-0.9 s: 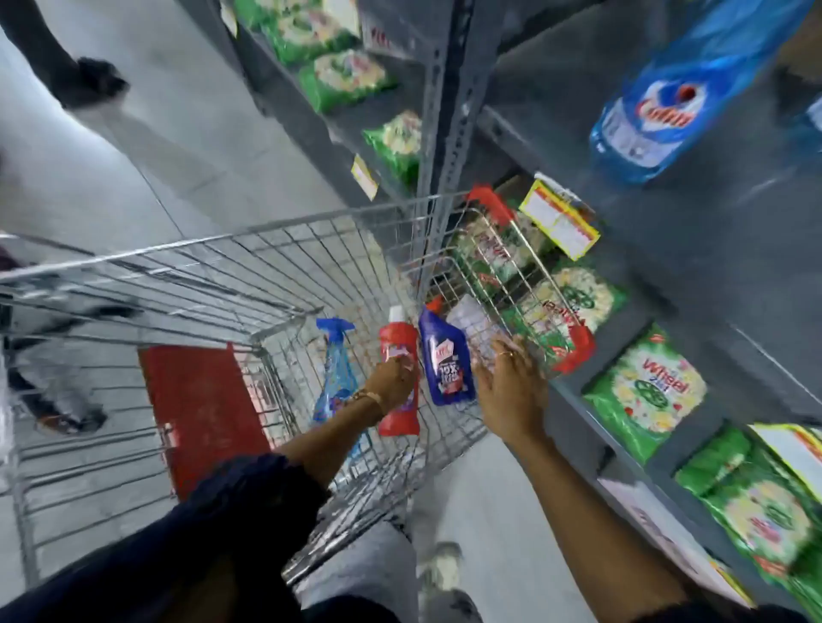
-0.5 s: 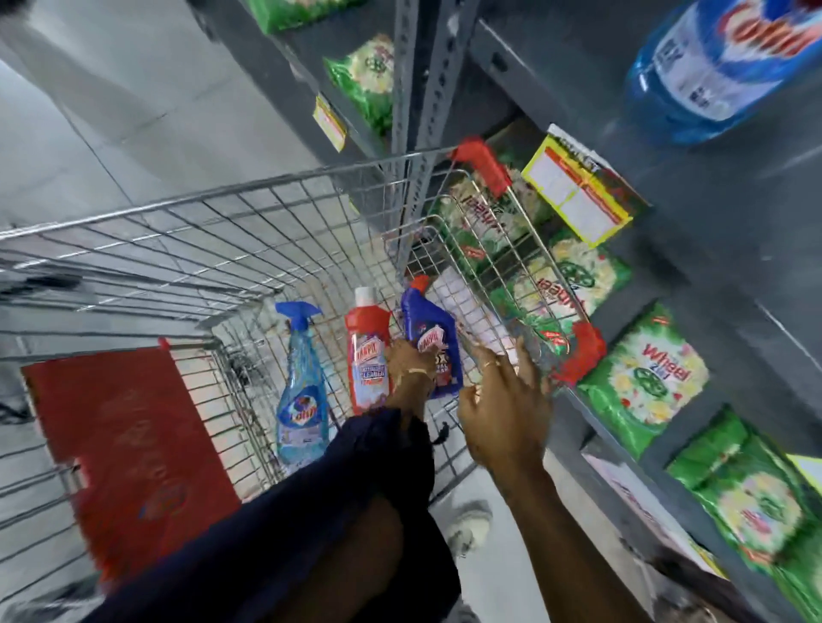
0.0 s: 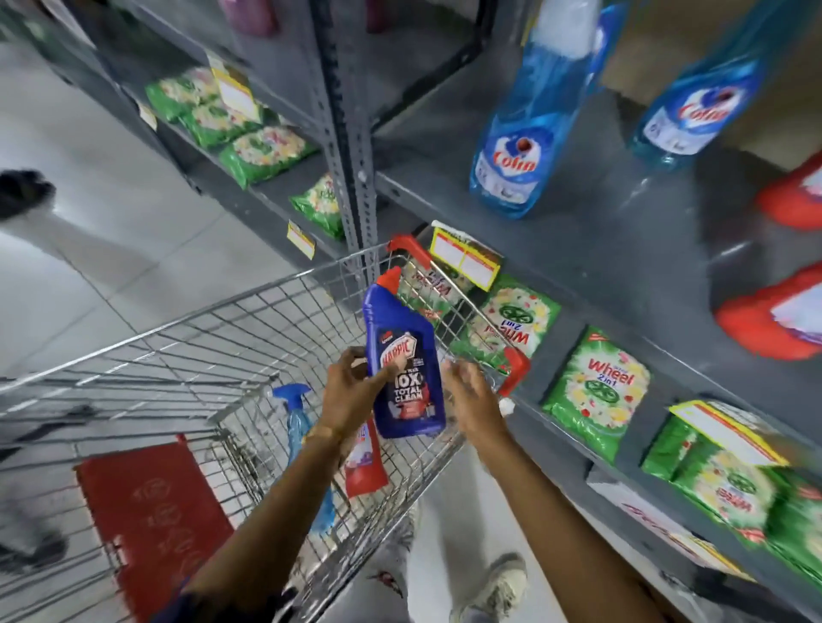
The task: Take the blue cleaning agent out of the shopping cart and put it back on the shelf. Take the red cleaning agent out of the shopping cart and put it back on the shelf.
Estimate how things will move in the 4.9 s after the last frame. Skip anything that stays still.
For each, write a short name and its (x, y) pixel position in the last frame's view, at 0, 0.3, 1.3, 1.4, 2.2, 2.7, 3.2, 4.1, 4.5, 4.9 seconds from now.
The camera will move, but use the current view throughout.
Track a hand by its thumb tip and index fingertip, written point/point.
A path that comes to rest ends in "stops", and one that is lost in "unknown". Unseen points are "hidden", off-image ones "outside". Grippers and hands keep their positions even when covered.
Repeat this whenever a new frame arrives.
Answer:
dark blue Harpic bottle: (403, 362) (522, 427) outside outside outside stops
red Harpic bottle with white cap: (363, 452) (363, 452) (363, 452) (363, 452) (363, 452) (363, 452) (350, 420) (522, 408) outside outside
left hand: (400, 362)/(382, 353) (535, 442)/(525, 418) outside outside outside (379, 418)/(370, 416) (361, 426)/(347, 434) (505, 414)/(495, 402) (739, 533)/(742, 515) outside
right hand: (441, 365)/(441, 366) (589, 466)/(554, 443) outside outside outside (442, 417)/(433, 407) (398, 434)/(408, 430) (532, 429)/(512, 402) (802, 585)/(806, 562) outside

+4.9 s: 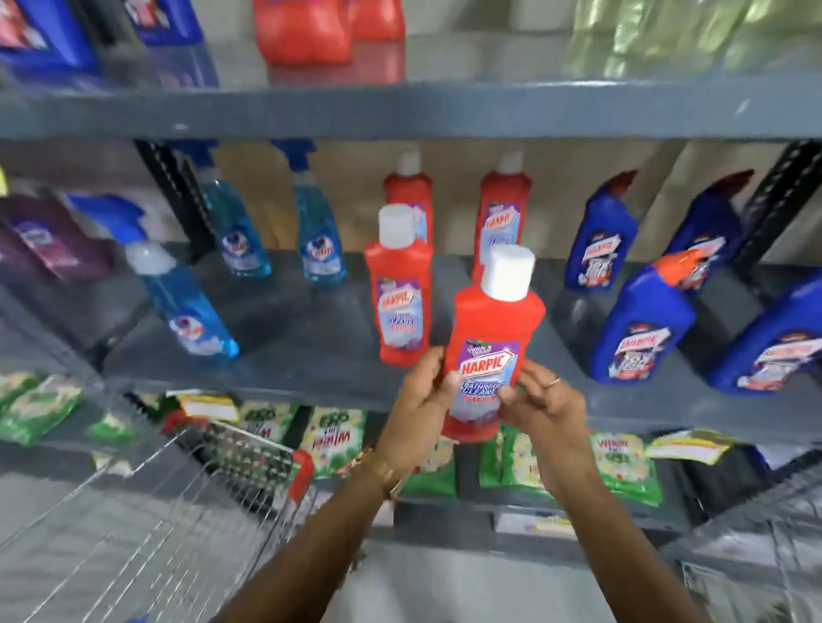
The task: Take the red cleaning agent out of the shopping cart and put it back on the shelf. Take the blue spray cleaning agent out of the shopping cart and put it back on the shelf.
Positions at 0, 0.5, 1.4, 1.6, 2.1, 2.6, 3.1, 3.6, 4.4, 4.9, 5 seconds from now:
red Harpic bottle with white cap: (489, 351) (512, 296) stops
blue Colin spray bottle: outside outside outside outside outside outside (144, 442) (273, 349) (300, 289) (293, 291) (293, 291)
left hand: (460, 375)/(467, 363) (487, 313)/(492, 305) (184, 545)/(195, 533) outside outside outside (124, 487)/(131, 454) (255, 388)/(252, 349) (283, 328)/(277, 296) (339, 410)/(327, 382) (404, 439)/(400, 407)
right hand: (496, 396)/(496, 365) (524, 329)/(533, 304) (215, 547)/(220, 546) outside outside (155, 607)/(176, 596) (162, 466)/(162, 464) (296, 377)/(283, 369) (311, 321)/(322, 301) (407, 362)/(434, 348) (451, 355)/(521, 342)

